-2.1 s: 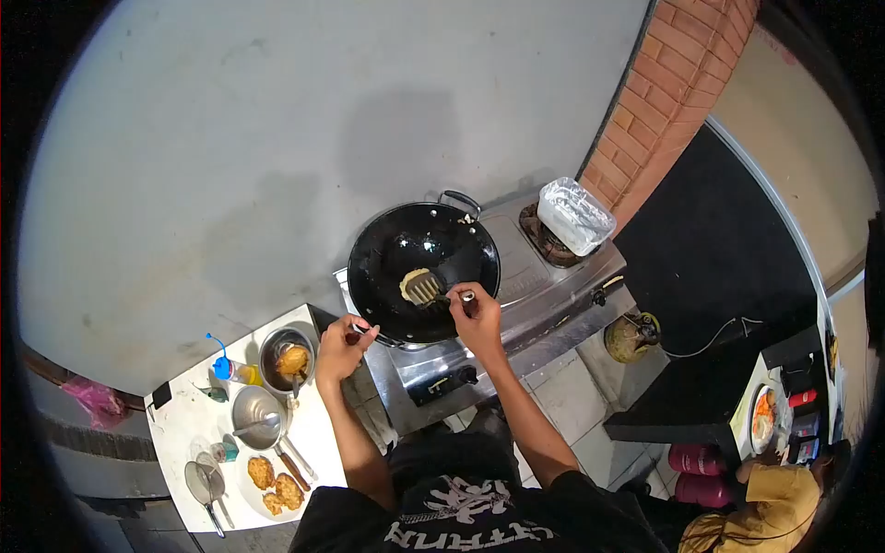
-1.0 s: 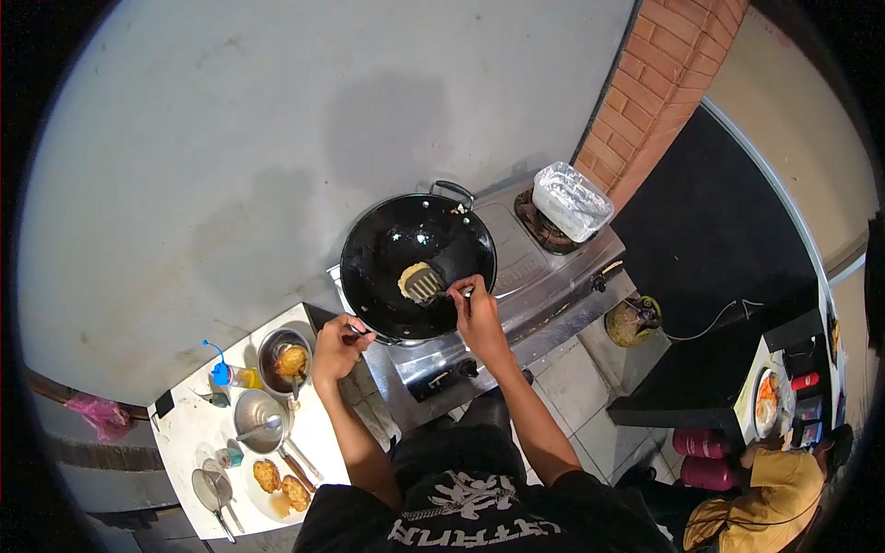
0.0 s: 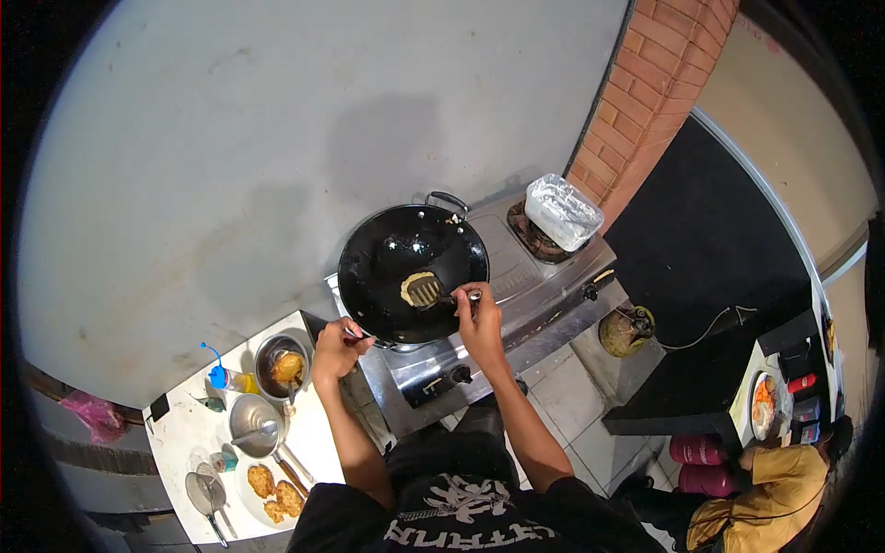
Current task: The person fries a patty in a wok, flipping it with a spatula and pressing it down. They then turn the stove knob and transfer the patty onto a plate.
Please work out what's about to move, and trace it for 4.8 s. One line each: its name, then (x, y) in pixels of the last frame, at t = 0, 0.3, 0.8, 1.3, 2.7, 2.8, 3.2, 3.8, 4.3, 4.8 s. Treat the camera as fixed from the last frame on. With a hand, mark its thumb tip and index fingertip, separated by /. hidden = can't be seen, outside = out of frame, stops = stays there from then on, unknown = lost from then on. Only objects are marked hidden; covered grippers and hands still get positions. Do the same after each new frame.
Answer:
black slotted spatula: (437, 294) (433, 294) (428, 285) (427, 289) (430, 288) (429, 289) (428, 290) (442, 280) (434, 285) (451, 267)
left hand: (370, 341)/(356, 338) (371, 341)/(355, 339) (374, 340)/(357, 340) (375, 342)/(359, 340) (373, 342)/(361, 342) (374, 341)/(362, 344) (374, 341)/(360, 342) (372, 343)/(357, 349) (336, 336)/(329, 376) (351, 348)/(342, 355)
right hand: (461, 292)/(462, 294) (462, 291)/(464, 290) (447, 284)/(448, 282) (445, 295)/(449, 291) (442, 293)/(447, 289) (442, 294)/(447, 290) (441, 296)/(446, 293) (465, 277)/(465, 273) (473, 270)/(471, 269) (472, 270)/(471, 264)

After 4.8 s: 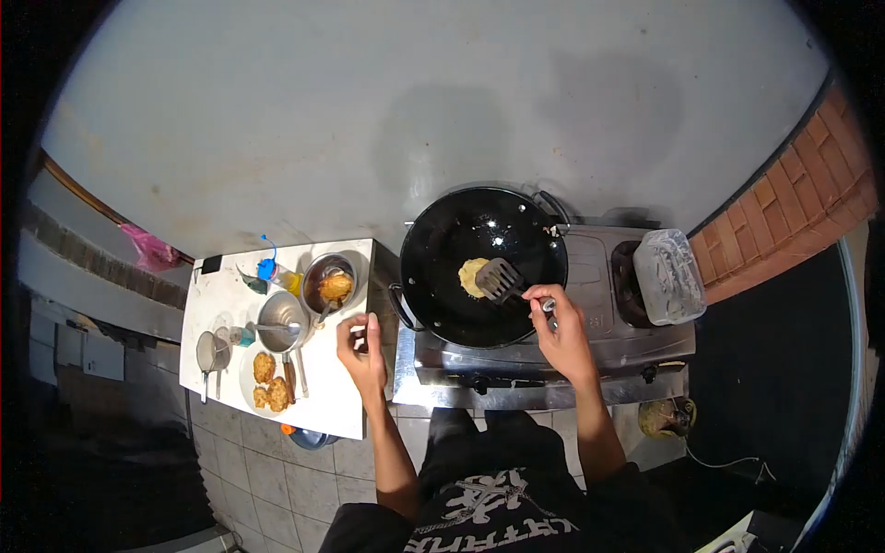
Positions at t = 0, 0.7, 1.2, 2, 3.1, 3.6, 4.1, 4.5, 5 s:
left hand: (375, 317)/(366, 318) (400, 313)/(387, 303) (402, 315)/(388, 306) (403, 314)/(389, 311) stops
right hand: (532, 303)/(535, 296) (524, 295)/(531, 290) (527, 293)/(532, 288) (529, 292)/(532, 287) (535, 287)/(537, 285) (539, 290)/(543, 287) (541, 289)/(543, 287) (532, 292)/(535, 289) (512, 293)/(513, 280)

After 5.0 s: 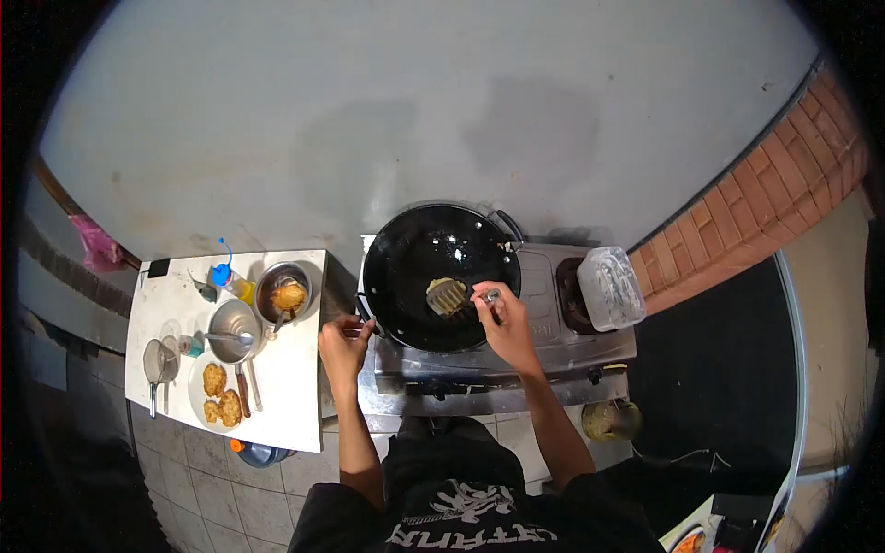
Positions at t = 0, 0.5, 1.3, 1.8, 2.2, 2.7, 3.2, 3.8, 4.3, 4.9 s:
right hand: (477, 300)/(477, 289) (501, 297)/(501, 295) (488, 297)/(488, 299) (490, 299)/(489, 301) (491, 308)/(492, 307) (499, 314)/(501, 313) (518, 305)/(513, 307) (490, 297)/(486, 300) (483, 290)/(482, 295) (471, 295)/(476, 310)

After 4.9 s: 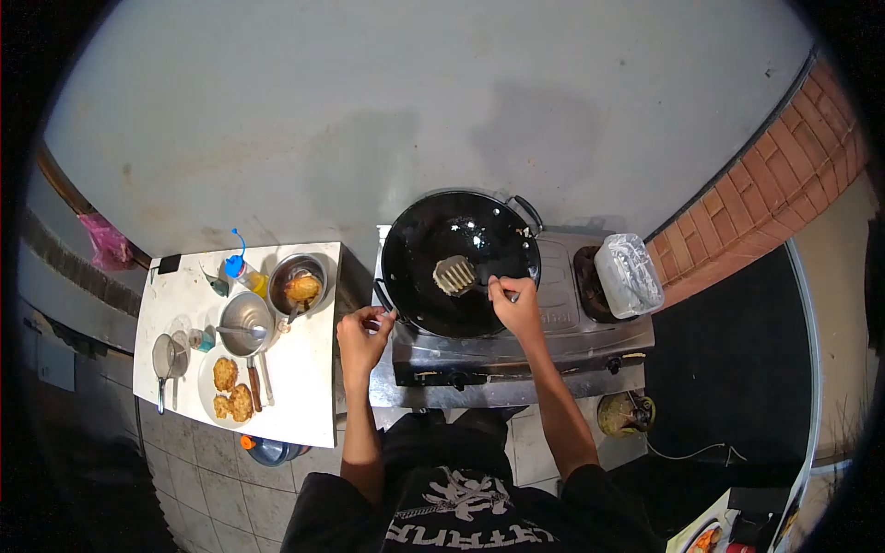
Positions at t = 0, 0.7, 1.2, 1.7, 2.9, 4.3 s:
right hand: (492, 279)/(496, 295) (489, 288)/(500, 302) (487, 285)/(495, 296) (508, 280)/(501, 295) (486, 281)/(488, 293) (495, 250)/(497, 256)

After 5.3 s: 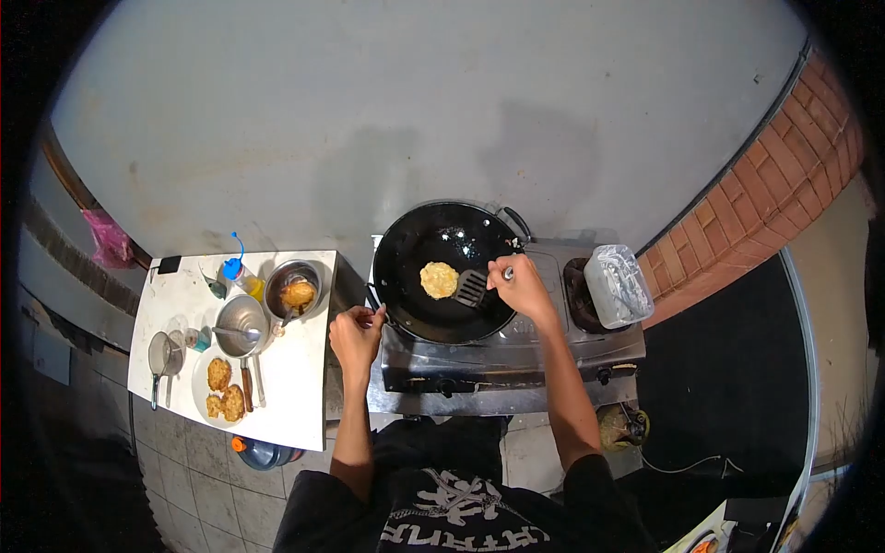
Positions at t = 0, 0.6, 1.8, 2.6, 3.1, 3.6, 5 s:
black slotted spatula: (480, 283) (464, 299) (465, 291) (459, 283) (474, 288) (448, 288) (472, 286)
golden patty: (438, 279) (429, 279) (439, 268) (430, 262) (449, 274) (426, 275) (425, 283)
right hand: (490, 265)/(494, 281) (486, 281)/(484, 299) (484, 270)/(479, 286) (483, 270)/(476, 289) (493, 271)/(489, 286) (435, 317)/(449, 321) (486, 267)/(489, 285)

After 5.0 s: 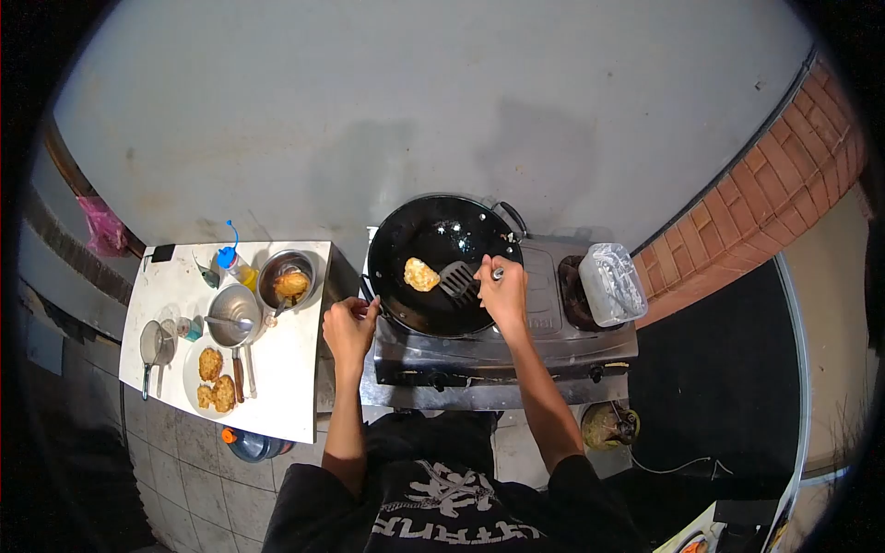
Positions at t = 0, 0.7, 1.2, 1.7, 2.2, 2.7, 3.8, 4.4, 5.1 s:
black slotted spatula: (467, 279) (459, 279) (484, 282) (461, 292) (471, 281) (455, 280) (478, 259) (458, 288) (459, 290)
golden patty: (420, 275) (430, 275) (435, 284) (423, 275) (429, 270) (425, 265) (436, 258) (436, 280) (438, 279)
right hand: (482, 260)/(484, 279) (487, 259)/(479, 278) (494, 257)/(502, 278) (483, 243)/(486, 269) (483, 250)/(489, 273) (474, 245)/(475, 272) (524, 237)/(510, 256) (484, 270)/(480, 292) (493, 278)/(485, 297)

